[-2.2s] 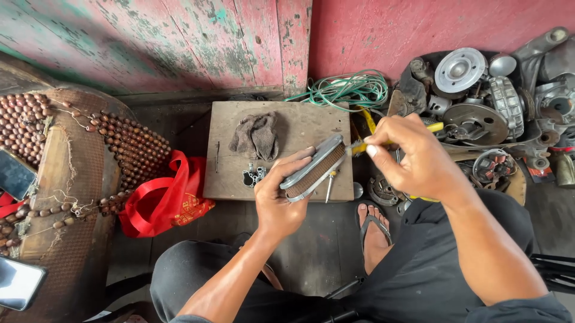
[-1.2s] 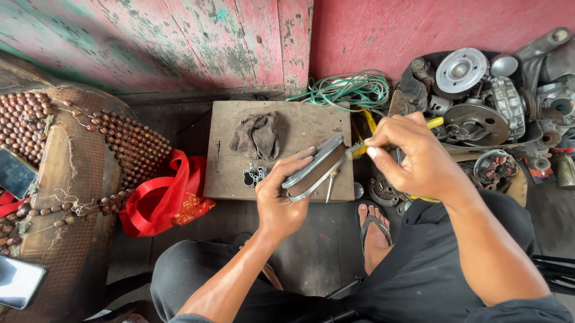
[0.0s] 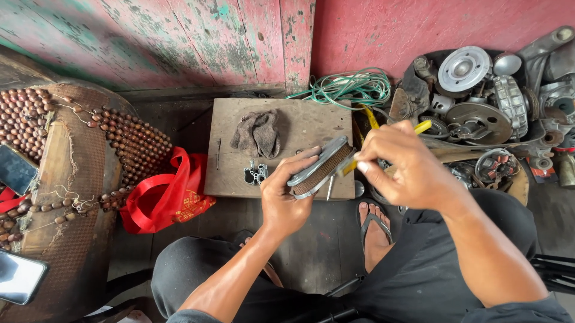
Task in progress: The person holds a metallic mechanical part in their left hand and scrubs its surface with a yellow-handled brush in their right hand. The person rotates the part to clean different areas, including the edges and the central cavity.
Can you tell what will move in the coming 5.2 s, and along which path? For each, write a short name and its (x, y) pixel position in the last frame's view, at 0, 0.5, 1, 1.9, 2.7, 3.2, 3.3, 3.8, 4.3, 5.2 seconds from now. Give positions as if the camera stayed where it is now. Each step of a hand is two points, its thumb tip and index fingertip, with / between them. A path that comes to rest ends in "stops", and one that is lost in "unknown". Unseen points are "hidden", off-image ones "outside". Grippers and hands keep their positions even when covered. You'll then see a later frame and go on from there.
yellow-handled brush: (352, 166) (364, 151) (347, 172) (363, 151) (345, 173) (360, 156) (359, 159) (350, 170) (359, 159) (357, 158)
right hand: (362, 162)/(363, 171) (373, 150)/(375, 155) (356, 168)/(358, 177) (375, 149)/(373, 154) (354, 170)/(357, 180) (370, 154)/(373, 163) (369, 156)/(372, 163) (359, 165)/(361, 174) (371, 156)/(372, 162) (369, 157)/(371, 156)

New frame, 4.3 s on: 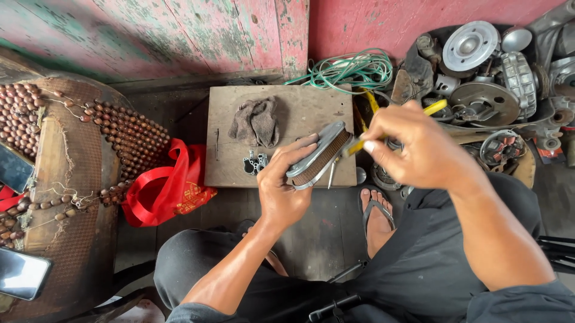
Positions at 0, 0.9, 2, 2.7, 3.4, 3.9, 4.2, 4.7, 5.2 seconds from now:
oval metal air filter: (320, 156) (318, 157) (318, 154) (317, 155) (318, 156) (325, 159) (327, 165) (311, 173) (307, 172)
yellow-handled brush: (358, 146) (356, 145) (346, 156) (336, 170) (330, 173) (364, 119) (355, 128) (343, 144) (327, 162)
left hand: (319, 160)/(315, 147) (317, 159)/(316, 148) (318, 159)/(314, 145) (318, 160)/(314, 145) (320, 161)/(319, 145) (328, 170)/(311, 144) (325, 163)/(316, 153) (289, 142)/(310, 129) (286, 149)/(307, 136)
right hand: (371, 143)/(372, 149) (368, 144)/(371, 144) (358, 152)/(360, 154) (345, 164)/(350, 169) (339, 168)/(347, 172) (370, 124)/(375, 120) (365, 129)/(367, 125) (351, 144)/(352, 141) (336, 161)/(340, 168)

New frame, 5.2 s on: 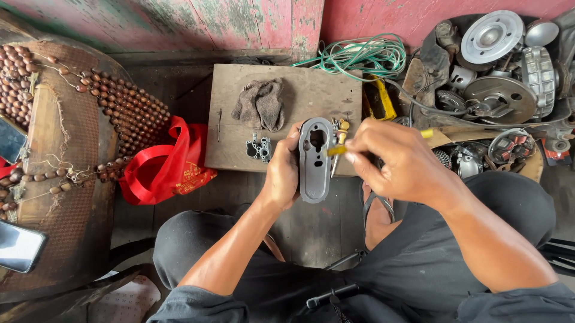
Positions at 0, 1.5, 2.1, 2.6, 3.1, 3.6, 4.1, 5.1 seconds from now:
oval metal air filter: (315, 160) (312, 157) (311, 157) (312, 156) (312, 142) (306, 129) (308, 134) (315, 140)
yellow-handled brush: (340, 150) (335, 156) (335, 153) (327, 185) (340, 138) (315, 170) (327, 142) (327, 130)
left hand: (295, 134)/(318, 122) (302, 119)/(327, 123) (299, 126)/(323, 135) (302, 117)/(326, 130) (301, 120)/(312, 87) (295, 113)/(304, 104) (301, 114)/(311, 106) (313, 112)/(323, 123)
right hand: (349, 150)/(353, 157) (345, 155)/(362, 171) (347, 153)/(361, 166) (340, 181)/(355, 194) (354, 140)/(369, 149) (323, 166)/(333, 166) (336, 140)/(348, 141) (336, 127)/(351, 135)

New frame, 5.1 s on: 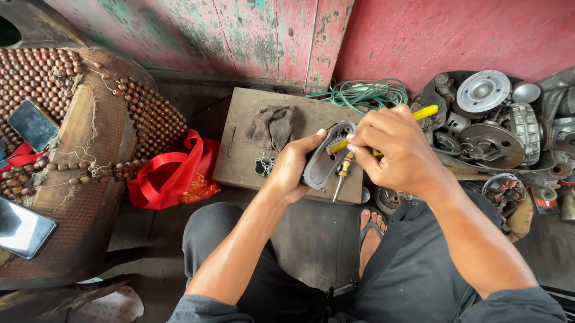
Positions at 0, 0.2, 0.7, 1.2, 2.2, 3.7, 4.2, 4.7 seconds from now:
yellow-handled brush: (341, 145) (326, 169) (344, 153) (333, 170) (375, 120) (348, 148) (344, 151) (338, 157)
left hand: (329, 131)/(335, 142) (328, 134)/(332, 147) (333, 136)/(337, 151) (331, 137)/(335, 154) (329, 133)/(344, 138) (325, 136)/(338, 133) (324, 139)/(338, 136) (331, 136)/(344, 135)
right hand: (350, 143)/(363, 151) (335, 165)/(346, 174) (350, 153)/(362, 159) (341, 165)/(353, 176) (384, 120)/(387, 123) (357, 145)/(364, 155) (352, 150)/(357, 157) (348, 155)/(352, 162)

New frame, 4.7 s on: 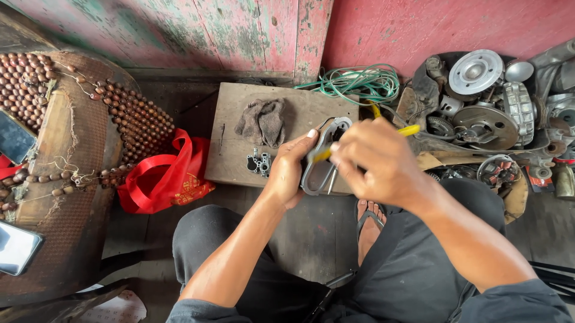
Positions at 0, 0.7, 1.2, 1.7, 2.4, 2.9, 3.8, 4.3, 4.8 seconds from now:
yellow-handled brush: (324, 155) (340, 135) (330, 148) (354, 117) (342, 136) (338, 142) (335, 137) (344, 129) (341, 127)
left hand: (317, 132)/(331, 130) (316, 132)/(329, 124) (317, 133)/(328, 122) (316, 132)/(327, 115) (312, 133)/(322, 112) (314, 133)/(325, 106) (312, 131)/(331, 108) (304, 129)/(325, 105) (301, 127)/(322, 106)
right hand: (334, 152)/(339, 159) (347, 133)/(353, 143) (338, 148)/(341, 154) (364, 119)/(366, 124) (350, 136)/(353, 140) (350, 139)/(347, 141) (347, 135)/(348, 140) (353, 129)/(355, 131) (351, 128)/(352, 130)

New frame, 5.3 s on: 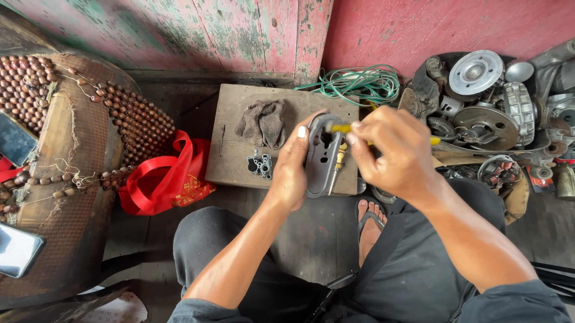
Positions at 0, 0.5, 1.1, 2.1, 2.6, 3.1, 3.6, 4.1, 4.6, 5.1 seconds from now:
yellow-handled brush: (342, 128) (356, 115) (347, 131) (347, 131) (351, 126) (347, 129) stops
left hand: (304, 127)/(324, 107) (308, 130)/(327, 109) (312, 132)/(332, 116) (320, 133)/(340, 117) (298, 126)/(318, 109) (306, 132)/(328, 115) (305, 128)/(325, 113) (312, 133)/(333, 118) (307, 131)/(328, 115) (309, 132)/(330, 114)
right hand: (351, 132)/(355, 135) (365, 117)/(369, 125) (357, 129)/(361, 139) (356, 130)/(360, 140) (360, 126)/(364, 134) (356, 128)/(361, 138) stops

